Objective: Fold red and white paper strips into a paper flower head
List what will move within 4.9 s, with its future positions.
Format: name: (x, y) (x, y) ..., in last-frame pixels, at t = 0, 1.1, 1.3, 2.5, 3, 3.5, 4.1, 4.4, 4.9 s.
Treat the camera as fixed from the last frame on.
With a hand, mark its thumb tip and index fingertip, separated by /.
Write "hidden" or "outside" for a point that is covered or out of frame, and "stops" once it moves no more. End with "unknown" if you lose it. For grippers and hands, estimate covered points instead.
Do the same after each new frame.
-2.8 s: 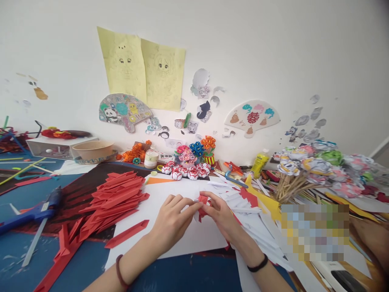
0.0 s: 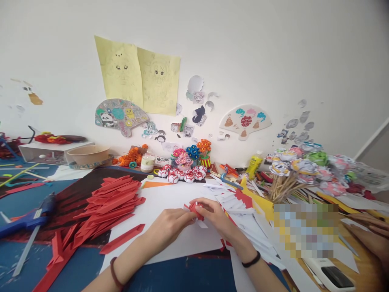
red and white paper flower: (196, 211) (187, 205) (189, 208) stops
left hand: (190, 222)/(198, 217) (186, 217)/(184, 224) (188, 221)/(185, 228) (188, 210)/(186, 212) (191, 211)/(192, 214) (189, 207)/(188, 212) (187, 216)/(196, 201) stops
right hand: (197, 206)/(191, 205) (195, 215)/(192, 221) (195, 218)/(196, 230) (199, 211)/(194, 220) (198, 214)/(190, 224) (194, 209)/(195, 211) (196, 209)/(197, 214) (196, 208)/(197, 211) (194, 207)/(196, 210)

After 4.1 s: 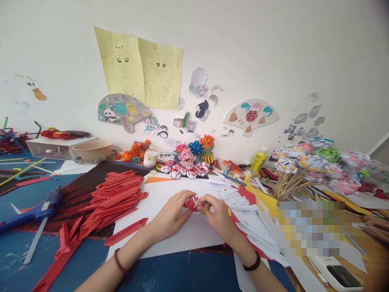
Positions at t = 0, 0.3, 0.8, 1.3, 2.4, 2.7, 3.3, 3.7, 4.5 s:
red and white paper flower: (193, 204) (193, 205) (193, 206) (195, 203) (196, 212) (197, 212) (196, 214) (196, 216) (197, 204)
left hand: (190, 211)/(199, 196) (190, 209)/(199, 198) (189, 211)/(198, 199) (190, 207)/(197, 194) (194, 204)/(192, 210) (195, 207)/(194, 211) (194, 207)/(193, 213) (196, 207)/(194, 213) (189, 206)/(192, 197)
right hand: (198, 205)/(199, 209) (199, 204)/(200, 207) (197, 203)/(199, 206) (199, 201)/(194, 194) (194, 209)/(188, 202) (198, 209)/(188, 205) (193, 221)/(187, 214) (194, 218)/(189, 217) (197, 214)/(193, 193)

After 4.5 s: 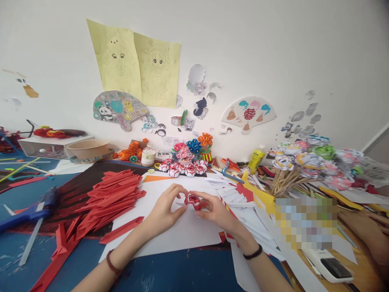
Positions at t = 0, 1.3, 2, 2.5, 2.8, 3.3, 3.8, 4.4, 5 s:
red and white paper flower: (195, 202) (188, 199) (188, 199) (190, 203) (191, 202) (191, 204) (191, 207) (178, 244) (189, 214)
left hand: (187, 205)/(190, 196) (190, 209)/(192, 207) (189, 210)/(187, 213) (190, 213)/(187, 217) (191, 207)/(190, 210) (190, 201)/(197, 197) (193, 204)/(198, 206) (189, 199)/(190, 197) (189, 202)/(186, 207)
right hand: (195, 212)/(191, 191) (191, 210)/(194, 201) (197, 206)/(191, 207) (196, 208)/(193, 217) (197, 205)/(196, 211) (192, 208)/(194, 211) (195, 207)/(195, 214) (188, 216)/(183, 201) (188, 224)/(182, 206)

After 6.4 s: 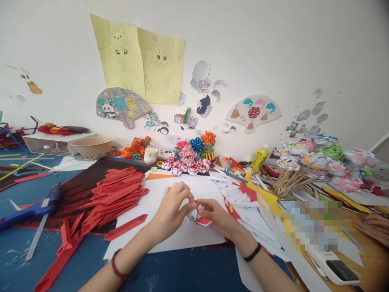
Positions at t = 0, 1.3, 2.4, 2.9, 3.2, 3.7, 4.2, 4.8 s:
red and white paper flower: (196, 213) (198, 203) (197, 209) (203, 210) (202, 223) (200, 226) (199, 227) (198, 231)
left hand: (195, 201)/(193, 205) (189, 200)/(190, 200) (189, 202)/(188, 208) (194, 204)/(197, 205) (201, 213)/(197, 213) (202, 210)/(195, 215) (201, 212)/(194, 216) (203, 215)/(194, 216)
right hand: (198, 209)/(190, 208) (197, 205)/(199, 194) (200, 201)/(202, 204) (204, 196)/(196, 208) (199, 206)/(195, 223) (198, 209)/(194, 228) (200, 223)/(191, 230) (202, 233)/(190, 233)

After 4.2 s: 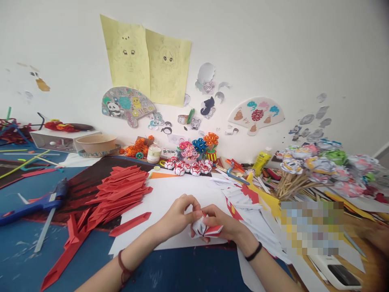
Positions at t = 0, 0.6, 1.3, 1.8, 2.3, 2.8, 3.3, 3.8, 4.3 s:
red and white paper flower: (202, 226) (202, 230) (201, 223) (204, 205) (206, 209) (206, 207) (200, 199) (197, 198) (196, 200)
left hand: (205, 212)/(198, 215) (207, 214)/(198, 216) (204, 211)/(198, 215) (199, 202)/(198, 201) (203, 210)/(208, 207) (201, 211)/(209, 207) (194, 206)/(194, 212) (191, 206)/(192, 211) (196, 208)/(193, 214)
right hand: (204, 222)/(195, 229) (206, 232)/(193, 231) (207, 223)/(190, 221) (206, 203)/(197, 191) (203, 199)/(196, 203) (203, 199)/(197, 201) (203, 202)/(203, 189) (201, 206)/(199, 207) (204, 206)/(198, 207)

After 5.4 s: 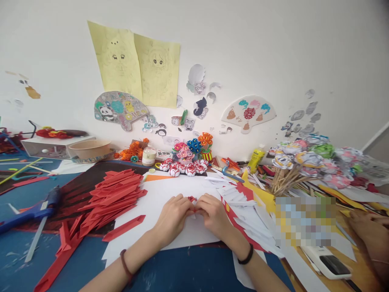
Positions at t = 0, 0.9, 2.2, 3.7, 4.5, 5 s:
red and white paper flower: (191, 204) (194, 205) (195, 214) (193, 202) (193, 206) (188, 199)
right hand: (199, 206)/(196, 214) (200, 201)/(199, 206) (195, 212)/(190, 220) (193, 205)/(191, 206) (197, 203)/(193, 208) (197, 205)/(197, 212)

